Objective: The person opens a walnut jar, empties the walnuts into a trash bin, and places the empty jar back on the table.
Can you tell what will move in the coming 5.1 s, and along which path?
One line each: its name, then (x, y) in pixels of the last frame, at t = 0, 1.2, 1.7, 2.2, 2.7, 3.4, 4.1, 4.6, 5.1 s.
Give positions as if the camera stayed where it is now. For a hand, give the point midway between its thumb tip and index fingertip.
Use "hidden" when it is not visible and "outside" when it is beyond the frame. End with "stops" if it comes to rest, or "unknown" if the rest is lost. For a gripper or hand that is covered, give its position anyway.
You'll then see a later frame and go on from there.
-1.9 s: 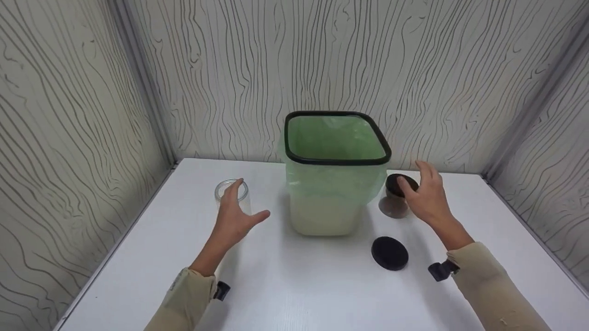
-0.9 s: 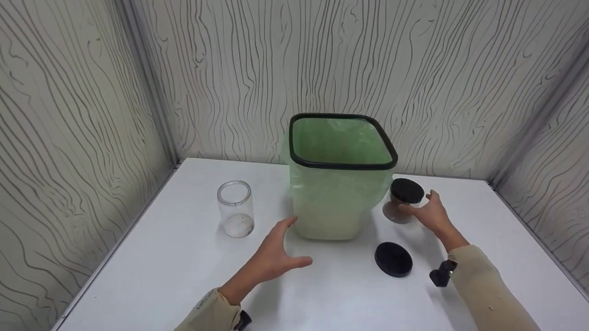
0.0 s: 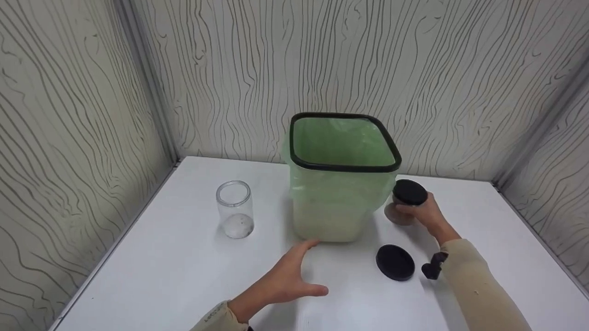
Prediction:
clear plastic jar: (403, 206) (405, 224) (390, 243) (372, 267) (352, 278) (347, 283) (347, 282) stops
black round jar lid: (410, 192) (408, 208) (392, 226) (369, 251) (346, 272) (333, 279) (330, 277) (331, 269) (332, 266)
brown walnuts: (399, 213) (399, 232) (388, 256) hidden hidden (357, 286) (358, 287) (357, 282) (355, 283)
left hand: (331, 270) (342, 276) (336, 269) (336, 272) (344, 278) (344, 284) (345, 283) (346, 274) (345, 268)
right hand: (407, 205) (415, 223) (398, 241) (376, 265) (358, 285) (347, 290) (349, 290) (348, 285) (345, 283)

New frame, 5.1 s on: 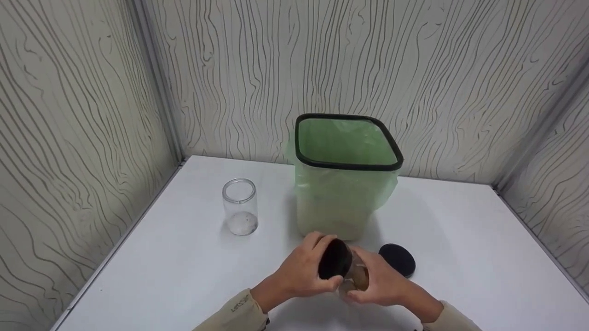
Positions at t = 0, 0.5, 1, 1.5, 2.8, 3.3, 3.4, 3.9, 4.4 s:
black round jar lid: (335, 260) (335, 260) (331, 264) (331, 252) (328, 255) (328, 254) (327, 257) (327, 270) (327, 260)
left hand: (348, 264) (349, 265) (348, 267) (343, 254) (342, 259) (339, 253) (339, 255) (345, 279) (345, 267)

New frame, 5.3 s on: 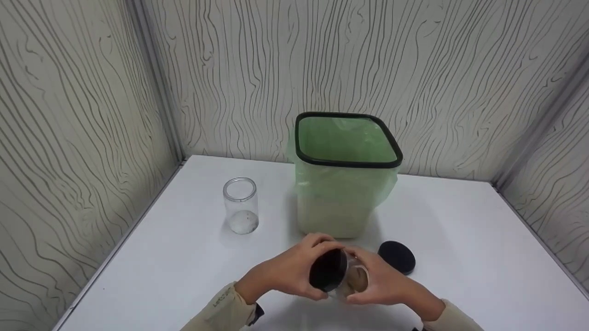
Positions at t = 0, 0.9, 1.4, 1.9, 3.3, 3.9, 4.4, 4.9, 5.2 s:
clear plastic jar: (349, 276) (351, 265) (351, 261) (350, 259) (354, 252) (354, 252) (357, 250) stops
black round jar lid: (328, 269) (324, 255) (319, 253) (308, 250) (282, 255) (275, 255) (274, 256) stops
brown walnuts: (355, 279) (357, 270) (352, 264) (352, 261) (355, 255) (355, 255) (357, 253) stops
left hand: (344, 279) (342, 265) (336, 261) (324, 258) (292, 263) (286, 265) (285, 265) (286, 263) (291, 254)
right hand: (348, 279) (349, 273) (353, 269) (357, 267) (362, 261) stops

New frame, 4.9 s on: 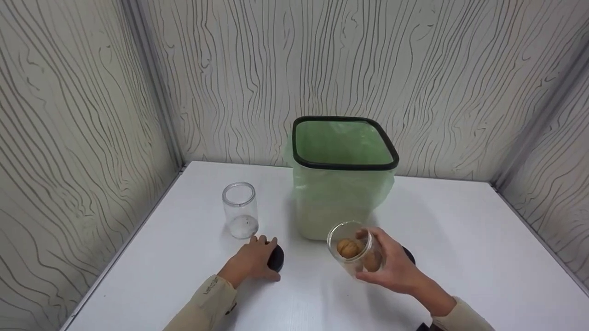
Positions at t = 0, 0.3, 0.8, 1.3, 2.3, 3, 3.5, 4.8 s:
clear plastic jar: (355, 250) (356, 249) (360, 246) (361, 242) (390, 214) (413, 178) (420, 157) (406, 136)
brown walnuts: (355, 252) (356, 252) (358, 247) (359, 244) (391, 219) (416, 185) (424, 164) (408, 148)
left hand: (286, 267) (291, 258) (299, 204) (305, 171) (312, 154) stops
right hand: (362, 260) (364, 261) (367, 256) (370, 253) (399, 226) (422, 189) (429, 168) (416, 148)

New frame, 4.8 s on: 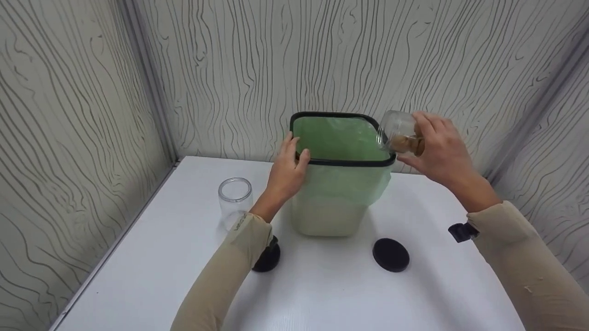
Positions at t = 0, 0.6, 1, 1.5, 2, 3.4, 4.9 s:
clear plastic jar: (403, 133) (401, 133) (398, 133) (392, 134) (401, 129) (409, 136) (433, 181)
brown walnuts: (405, 144) (403, 143) (392, 144) hidden hidden hidden hidden
right hand: (413, 145) (409, 144) (406, 142) (402, 140) (411, 137) (423, 148) (442, 187)

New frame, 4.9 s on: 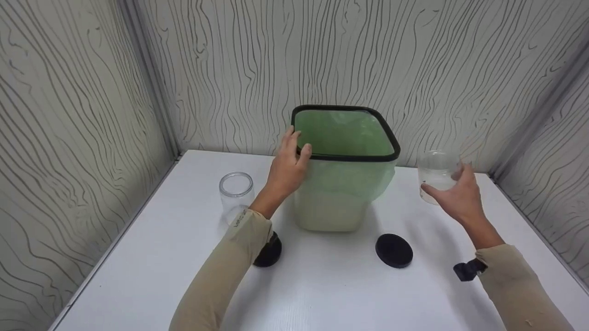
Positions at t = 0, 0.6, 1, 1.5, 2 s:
clear plastic jar: (439, 177) (435, 203) (434, 212) (435, 212) (433, 208)
right hand: (448, 182) (444, 208) (444, 216) stops

